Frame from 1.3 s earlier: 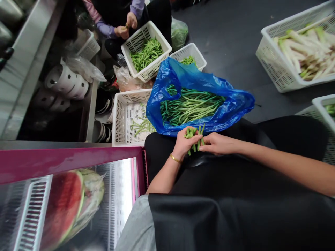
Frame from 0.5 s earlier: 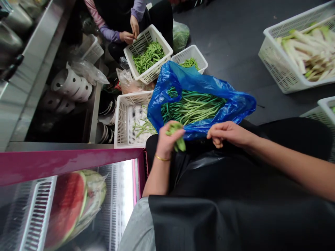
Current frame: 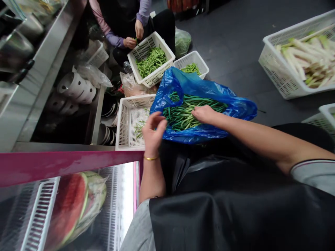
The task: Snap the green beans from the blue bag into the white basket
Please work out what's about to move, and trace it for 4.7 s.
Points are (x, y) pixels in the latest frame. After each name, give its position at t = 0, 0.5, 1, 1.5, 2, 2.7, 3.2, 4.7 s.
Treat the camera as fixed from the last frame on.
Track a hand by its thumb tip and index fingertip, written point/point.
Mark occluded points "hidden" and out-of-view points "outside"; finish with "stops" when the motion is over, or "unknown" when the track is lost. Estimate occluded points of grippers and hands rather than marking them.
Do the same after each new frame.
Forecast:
long green bean: hidden (203, 119) (189, 123) (189, 127) (227, 118) (216, 136) (206, 139) hidden
left hand: (165, 121)/(161, 114) (208, 131)/(209, 129) (199, 128)/(197, 126) (201, 133)/(200, 131) (213, 142)/(216, 145) (215, 141)/(216, 144) (207, 133)/(202, 138) (205, 126)/(216, 128)
right hand: (193, 113)/(195, 116) (216, 151)/(213, 149) (215, 145)/(216, 151) (228, 119)/(228, 125) (233, 110)/(228, 113) (217, 126)/(215, 126) (205, 146)/(206, 147) (225, 144)/(217, 139)

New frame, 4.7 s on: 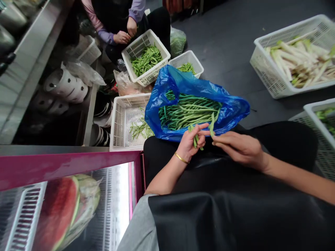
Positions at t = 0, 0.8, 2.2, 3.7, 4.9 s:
handful of snapped green bean pieces: (195, 138) (191, 131) (191, 133) (191, 141) (199, 141)
long green bean: (213, 125) (194, 117) hidden hidden hidden
long green bean: hidden hidden (206, 125) (197, 128) hidden
left hand: (200, 124)/(210, 126) (200, 124)/(198, 119) (203, 131)/(201, 132) (192, 128)/(192, 133) (206, 130)/(204, 132)
right hand: (220, 141)/(212, 137) (219, 119)/(220, 124) (210, 123)/(219, 123) (198, 138)/(193, 139) (222, 139)/(223, 145)

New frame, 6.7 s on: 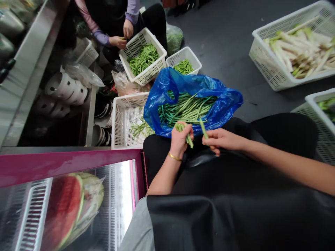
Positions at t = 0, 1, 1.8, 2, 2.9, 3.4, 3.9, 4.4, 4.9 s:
handful of snapped green bean pieces: (184, 133) (140, 123) hidden hidden hidden hidden hidden hidden hidden
long green bean: hidden hidden (192, 118) (191, 120) (180, 122) (197, 128) (207, 109) (204, 133) (202, 123)
left hand: (194, 126)/(188, 127) (150, 122)/(144, 120) (197, 112)/(199, 116) (199, 114)/(201, 117) (191, 121)/(194, 126) (203, 139)/(206, 139) (193, 116)/(190, 121) (192, 116)/(193, 124) (200, 128)/(197, 122)
right hand: (204, 142)/(209, 144) (215, 139)/(216, 138) (206, 121)/(210, 126) (204, 119)/(210, 125) (215, 122)/(214, 128) (190, 119)/(193, 121) (204, 102)/(207, 106) (201, 130)/(199, 129) (200, 135)/(207, 140)

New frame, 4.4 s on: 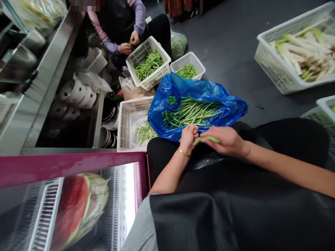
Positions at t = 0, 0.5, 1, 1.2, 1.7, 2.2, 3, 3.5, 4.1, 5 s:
long green bean: (206, 139) (204, 129) (202, 146) (205, 143) hidden hidden hidden hidden hidden hidden
handful of snapped green bean pieces: hidden hidden (196, 140) (197, 141) (192, 137) (195, 136) (190, 143) (199, 147) (191, 143) (189, 136)
long green bean: hidden hidden hidden hidden hidden (202, 133) (209, 136) (203, 143) hidden hidden
left hand: (195, 122)/(196, 129) (202, 134)/(200, 128) (208, 144)/(202, 146) (211, 148)/(205, 149) (201, 136)/(197, 139) (204, 132)/(205, 136) (191, 128)/(192, 135) (210, 144)/(206, 147) (202, 135)/(199, 138) (203, 133)/(202, 132)
right hand: (203, 136)/(201, 135) (202, 141)/(209, 146) (207, 140)/(210, 141) (206, 142)/(214, 148) (203, 122)/(207, 122) (207, 150)/(214, 155) (204, 139)/(205, 137) (209, 151)/(210, 155) (214, 112)/(218, 113) (209, 136)/(217, 141)

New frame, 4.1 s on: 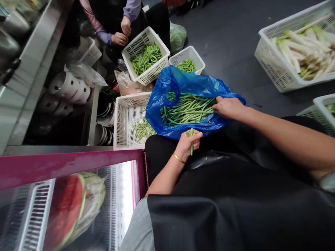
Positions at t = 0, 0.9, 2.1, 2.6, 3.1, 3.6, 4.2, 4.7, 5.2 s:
handful of snapped green bean pieces: (191, 140) (190, 133) (192, 141) (193, 142) (194, 140) (190, 141) (193, 145) (182, 133) (190, 132)
long green bean: hidden (200, 133) (198, 125) (212, 119) (209, 125) (199, 140) hidden hidden hidden
left hand: (203, 132)/(199, 135) (204, 130)/(203, 129) (203, 135)/(207, 139) (198, 129)/(200, 138) (204, 133)/(198, 134) (201, 136)/(196, 136) (202, 141)/(200, 138) (194, 129)/(192, 126) (198, 119)/(194, 122)
right hand: (215, 108)/(218, 109) (210, 134)/(217, 139) (208, 127)/(205, 128) (213, 116)/(217, 120) (203, 128)/(207, 128) (198, 145)/(199, 138) (213, 142)/(217, 151) (200, 118)/(203, 118) (202, 125)/(204, 125)

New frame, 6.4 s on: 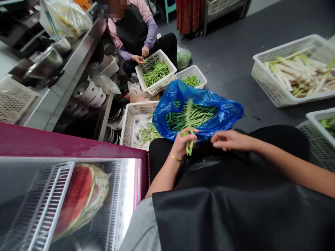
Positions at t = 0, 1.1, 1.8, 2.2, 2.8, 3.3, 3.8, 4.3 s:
handful of snapped green bean pieces: (187, 143) (193, 142) (195, 141) (197, 144) (191, 140) (193, 140) (192, 140) (196, 144)
long green bean: (189, 124) (202, 133) (198, 134) hidden hidden hidden hidden hidden
long green bean: hidden hidden hidden hidden hidden (194, 129) (186, 129) (194, 127)
left hand: (196, 136)/(198, 133) (201, 135)/(197, 135) (201, 134)/(195, 134) (210, 142)/(203, 140) (195, 134)/(194, 131) (198, 129)/(195, 129) (196, 130)/(190, 131) (205, 138)/(201, 135)
right hand: (211, 146)/(212, 146) (203, 132)/(202, 134) (197, 143)/(205, 147) (206, 139)/(211, 144) (212, 114)/(214, 115) (206, 138)/(205, 139) (206, 133)/(208, 139) (210, 130)/(213, 134)

